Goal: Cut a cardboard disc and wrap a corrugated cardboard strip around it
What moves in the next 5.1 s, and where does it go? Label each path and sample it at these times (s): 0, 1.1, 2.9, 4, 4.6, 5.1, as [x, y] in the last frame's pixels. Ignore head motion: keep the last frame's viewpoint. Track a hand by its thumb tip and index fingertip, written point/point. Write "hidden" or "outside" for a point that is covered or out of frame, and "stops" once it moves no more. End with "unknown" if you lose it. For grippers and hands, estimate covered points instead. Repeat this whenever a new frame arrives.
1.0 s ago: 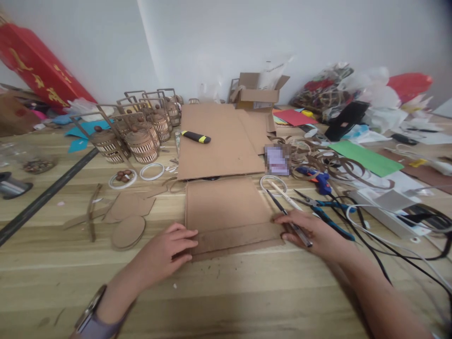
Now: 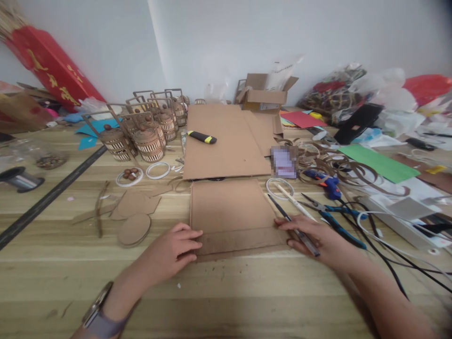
clear plastic ruler: [234, 240] [234, 239] [235, 239] [242, 240] [244, 241] [245, 242]

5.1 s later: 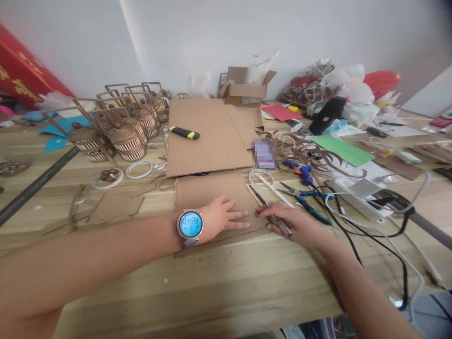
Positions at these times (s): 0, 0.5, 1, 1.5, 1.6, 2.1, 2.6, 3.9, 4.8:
black gel pen: [270, 210] [306, 200] [274, 238] [266, 248] [264, 248] [259, 248] [297, 235] [211, 264] [208, 265]
right hand: [268, 224]/[258, 219] [327, 205]/[292, 197] [257, 231]/[246, 241] [235, 244]/[238, 250] [234, 244]/[237, 250] [231, 241]/[234, 250] [263, 229]/[267, 238] [191, 260]/[183, 261] [188, 259]/[180, 261]

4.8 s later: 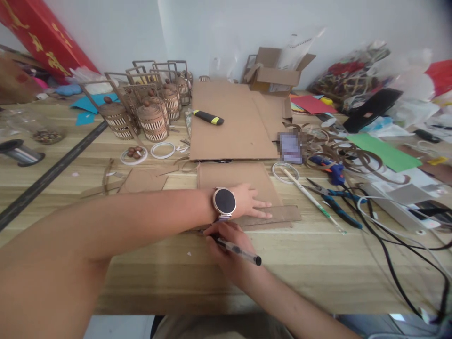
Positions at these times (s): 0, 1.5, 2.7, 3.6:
black gel pen: [231, 247] [240, 244] [320, 235] [239, 244]
left hand: [233, 211]/[269, 221] [225, 213]/[270, 220] [211, 215]/[270, 220] [225, 213]/[269, 223]
right hand: [211, 239]/[204, 239] [219, 241]/[214, 238] [283, 226]/[282, 233] [216, 239]/[213, 238]

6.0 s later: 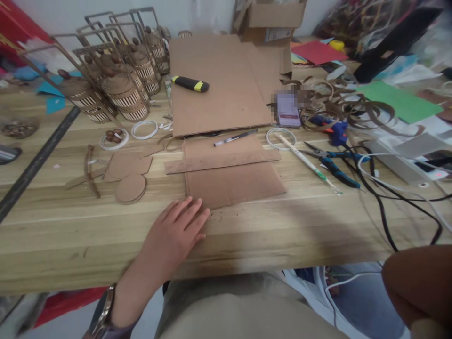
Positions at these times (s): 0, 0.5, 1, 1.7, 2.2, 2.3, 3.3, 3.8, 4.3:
black and yellow utility knife: [191, 84] [191, 84] [191, 84] [191, 84] [186, 77] [195, 79] [249, 175] [248, 183] [235, 185]
small cardboard sheet: [230, 174] [230, 174] [230, 174] [235, 173] [233, 175] [234, 176] [227, 174] [220, 173] [220, 170]
left hand: [201, 226]/[206, 211] [192, 212]/[208, 201] [186, 209]/[204, 200] [206, 194]/[210, 190] [217, 212]/[210, 193] [217, 213]/[210, 193] [203, 199]/[206, 186] [193, 192]/[200, 180] [199, 164]/[205, 155]

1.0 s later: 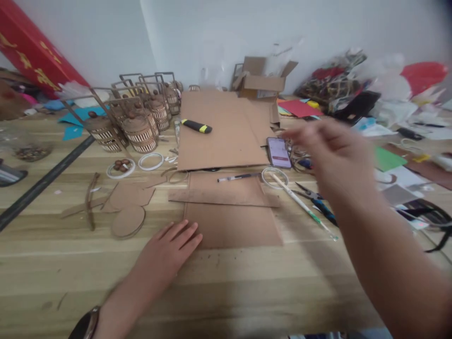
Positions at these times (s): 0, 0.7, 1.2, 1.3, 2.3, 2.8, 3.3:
black and yellow utility knife: [197, 126] [197, 126] [194, 123] [202, 126] [247, 215] [246, 223] [233, 223]
small cardboard sheet: [230, 211] [233, 211] [230, 212] [232, 213] [225, 211] [219, 209] [219, 206]
left hand: [181, 247]/[200, 238] [204, 231]/[208, 227] [214, 252]/[207, 230] [213, 253]/[208, 230] [200, 237]/[204, 222] [191, 227]/[198, 214] [199, 199]/[205, 190]
right hand: [276, 143]/[270, 147] [207, 146]/[208, 145] [194, 127]/[195, 131] [201, 128]/[200, 139] [241, 210]/[246, 224] [239, 220]/[239, 219] [229, 230]/[228, 227]

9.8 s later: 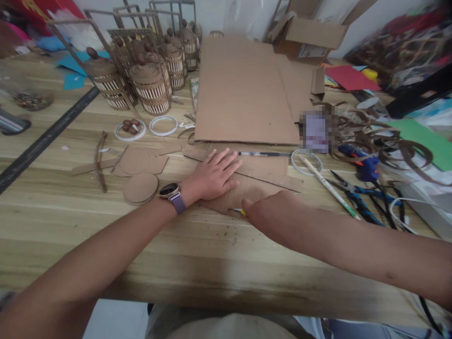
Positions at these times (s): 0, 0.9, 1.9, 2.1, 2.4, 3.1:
black and yellow utility knife: [244, 213] [260, 220] [271, 224] [275, 225] [279, 226] [295, 231]
right hand: [264, 214]/[244, 210] [281, 218]/[259, 215] [297, 226]/[277, 222] [301, 228]/[280, 224] [309, 227]/[283, 224] [327, 234]/[299, 229]

